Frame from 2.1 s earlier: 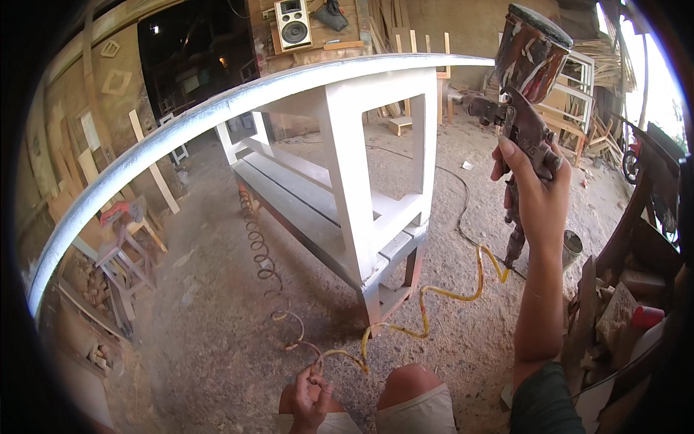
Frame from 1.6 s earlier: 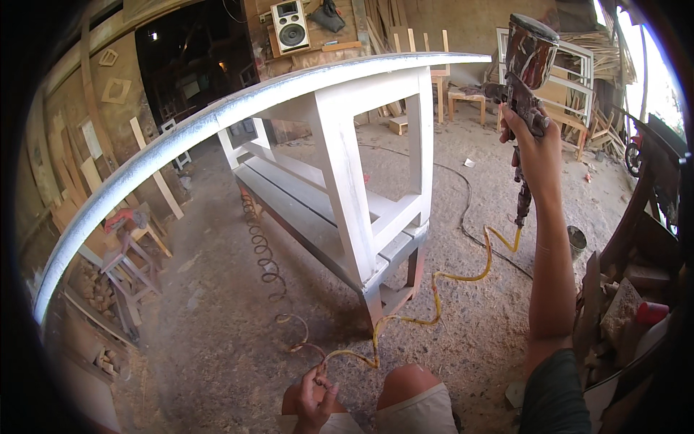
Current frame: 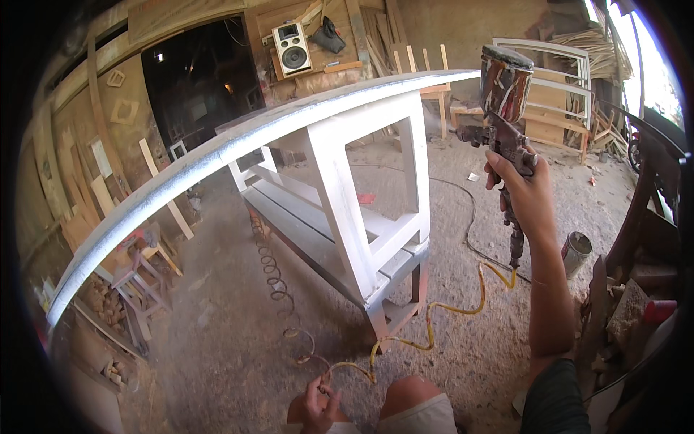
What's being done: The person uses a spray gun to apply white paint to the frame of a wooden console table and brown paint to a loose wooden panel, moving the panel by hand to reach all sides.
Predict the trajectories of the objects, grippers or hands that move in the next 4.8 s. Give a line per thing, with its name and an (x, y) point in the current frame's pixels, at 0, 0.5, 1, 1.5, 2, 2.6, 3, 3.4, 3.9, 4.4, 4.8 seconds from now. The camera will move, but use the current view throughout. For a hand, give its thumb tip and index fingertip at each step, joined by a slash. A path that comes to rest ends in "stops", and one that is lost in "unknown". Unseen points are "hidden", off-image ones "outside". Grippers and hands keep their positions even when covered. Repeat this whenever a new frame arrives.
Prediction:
paint spray gun with metal cup: (503, 130) (496, 128) (510, 152) (474, 169) (459, 243) (461, 182) (455, 183) (453, 225) (452, 271) (474, 260) (491, 213)
yellow coiled air hose: (334, 367) (334, 363) (338, 367) (324, 368) (319, 372) (311, 368) (309, 366) (307, 368) (310, 371) (320, 374) (321, 378)
left hand: (335, 392)/(323, 378) (340, 388)/(327, 373) (340, 394)/(327, 378) (329, 393)/(313, 378) (322, 395)/(308, 380) (317, 392)/(302, 379) (314, 390)/(301, 377) (314, 392)/(301, 379) (315, 394)/(302, 380) (321, 394)/(310, 380) (320, 397)/(308, 386)
right hand: (492, 155)/(494, 158) (484, 150)/(486, 153) (494, 186)/(496, 166) (454, 196)/(460, 180) (438, 263)/(445, 250) (434, 211)/(441, 203) (429, 202)/(432, 209) (429, 245)/(434, 243) (434, 282)/(437, 284) (461, 270)/(461, 275) (477, 226)/(476, 232)

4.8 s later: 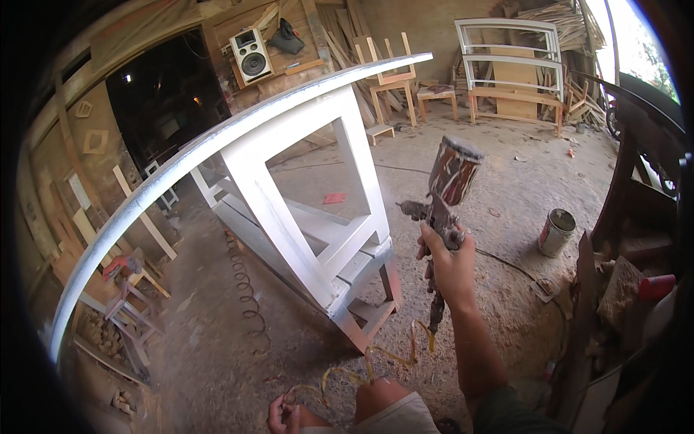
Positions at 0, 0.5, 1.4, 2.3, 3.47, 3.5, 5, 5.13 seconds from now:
paint spray gun with metal cup: (441, 210) (462, 121) (462, 255) (388, 309) (396, 246) (397, 243) (389, 324) (385, 319)
yellow coiled air hose: (297, 388) (301, 380) (317, 395) (319, 406) (313, 408) stops
left hand: (297, 408)/(286, 397) (301, 404)/(290, 392) (321, 412)/(310, 397) (323, 429)/(309, 414) outside/(304, 417) stops
right hand: (425, 227)/(427, 233) (441, 141)/(437, 153) (460, 277)/(459, 269) (404, 347)/(395, 318) (407, 306)/(403, 258) (408, 303)/(403, 254) (400, 365)/(397, 334) (391, 362)/(387, 329)

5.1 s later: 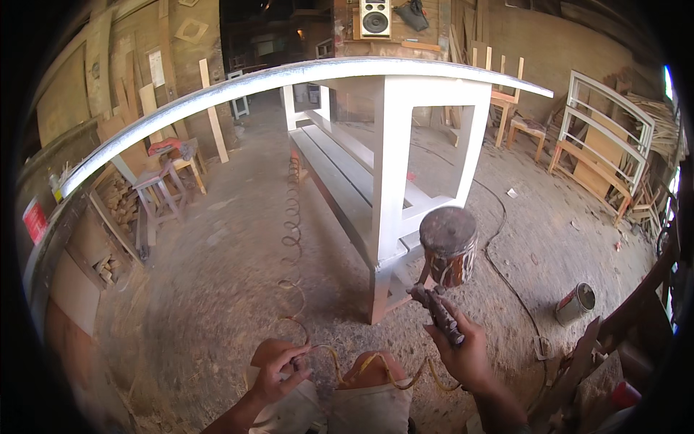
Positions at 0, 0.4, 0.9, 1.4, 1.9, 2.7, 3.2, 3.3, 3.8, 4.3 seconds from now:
paint spray gun with metal cup: (441, 289) (472, 246) (533, 176) (460, 237) (432, 288) (497, 238) (489, 251) (499, 244) (489, 256) (499, 251)
yellow coiled air hose: (320, 347) (309, 342) (304, 339) (303, 340) (310, 344) (311, 337) (312, 341) stops
left hand: (309, 373)/(306, 347) (297, 367)/(295, 346) (289, 365)/(286, 342) (291, 364)/(287, 342) (295, 365)/(295, 346) (297, 360)/(294, 341) (299, 365)/(295, 344) stops
right hand: (427, 330)/(439, 298) (446, 309)/(468, 261) (475, 255)/(516, 199) (431, 301)/(455, 252) (419, 330)/(434, 297) (468, 291)/(490, 251) (473, 281)/(480, 269) (483, 269)/(488, 269) (472, 286)/(480, 277) (485, 278)/(489, 276)

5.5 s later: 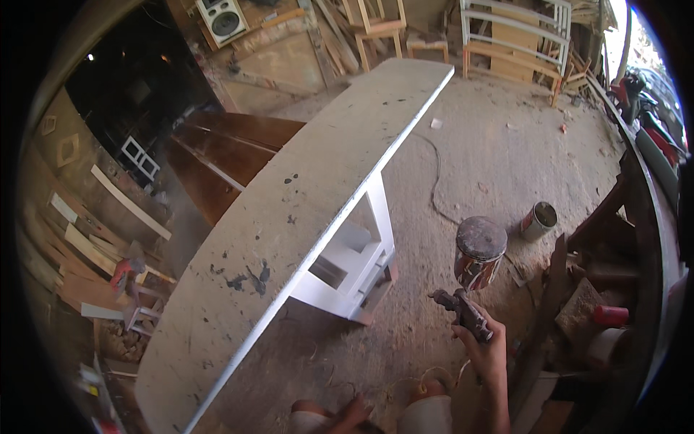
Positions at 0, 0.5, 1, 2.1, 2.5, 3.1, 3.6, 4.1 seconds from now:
paint spray gun with metal cup: (466, 293) (433, 282) (406, 287) (409, 264) (413, 251) (407, 267) (409, 289) (426, 276)
yellow coiled air hose: (380, 399) (400, 432) (394, 433) (382, 432) (387, 431) (396, 429) (392, 433) (383, 428)
left hand: (372, 404)/(365, 390) outside/(371, 429) outside outside/(390, 432) outside/(383, 431) outside/(392, 425) outside/(381, 433) outside
right hand: (456, 331)/(464, 302) (444, 314)/(441, 290) (417, 310)/(412, 294) (444, 299)/(430, 268) (450, 288)/(433, 258) (426, 296)/(417, 279) (416, 319)/(415, 294) (415, 304)/(426, 280)

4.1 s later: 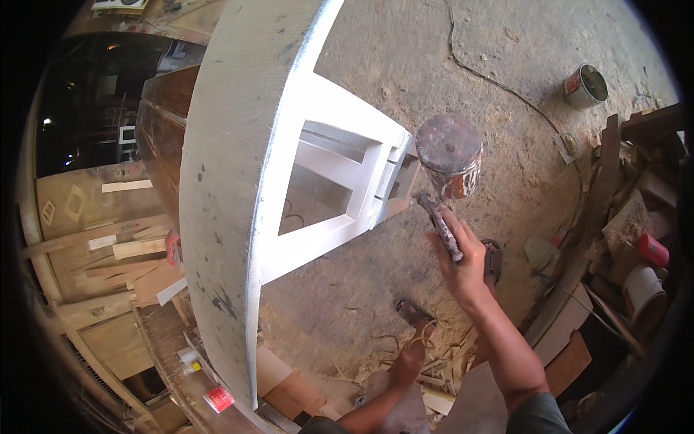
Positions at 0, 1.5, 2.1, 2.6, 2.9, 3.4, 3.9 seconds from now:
paint spray gun with metal cup: (440, 197) (474, 161) (445, 367) (353, 405) (336, 398) (358, 418) (357, 387)
yellow coiled air hose: (427, 330) (431, 330) (388, 299) (385, 317) (313, 396) (299, 393) (302, 380)
long paint-stained plywood panel: (230, 174) (230, 174) (230, 174) (230, 174) (230, 174) (230, 174) (227, 237)
left hand: (419, 358)/(409, 347) (428, 351)/(415, 338) (384, 301)/(370, 289) (364, 353)/(354, 338) (310, 384)/(313, 384) (205, 311)/(215, 307) (213, 270)/(232, 272)
right hand: (429, 237)/(440, 205) (472, 194)/(476, 169) (424, 393)/(436, 370) (350, 421)/(352, 407) (337, 411)/(339, 401) (349, 426)/(353, 414) (349, 405)/(355, 389)

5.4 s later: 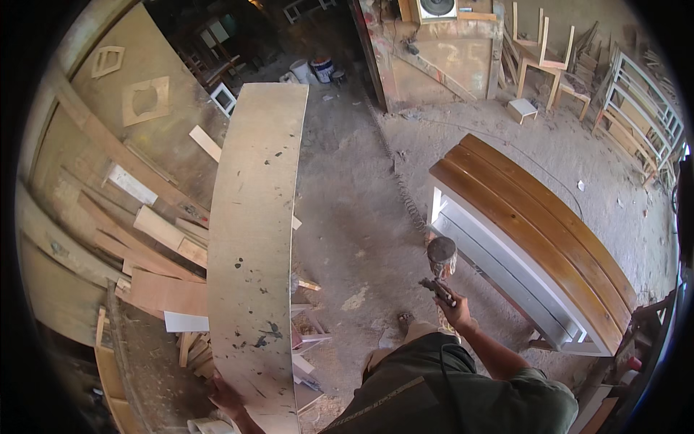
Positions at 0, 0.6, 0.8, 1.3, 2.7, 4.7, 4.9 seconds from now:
paint spray gun with metal cup: (440, 280) (400, 218) (394, 199) (388, 104) (482, 80) (504, 74) (509, 74)
yellow coiled air hose: (429, 255) (382, 231) (368, 205) (350, 116) (442, 71) (514, 85) (515, 83)
long paint-stained plywood panel: (253, 250) (297, 153) (322, 134) (383, 106) (546, 126) (504, 221) (500, 223)
left hand: (215, 372)/(219, 372) (216, 202)/(215, 215) (237, 156)/(231, 167) (293, 98)/(292, 103) (485, 53)/(476, 53) (578, 246)/(589, 251) (575, 251)/(586, 258)
right hand: (437, 300)/(441, 284) (389, 233)/(397, 219) (377, 216)/(391, 205) (370, 113)/(382, 110) (468, 74)/(480, 82) (519, 79)/(507, 78) (525, 79)/(512, 77)

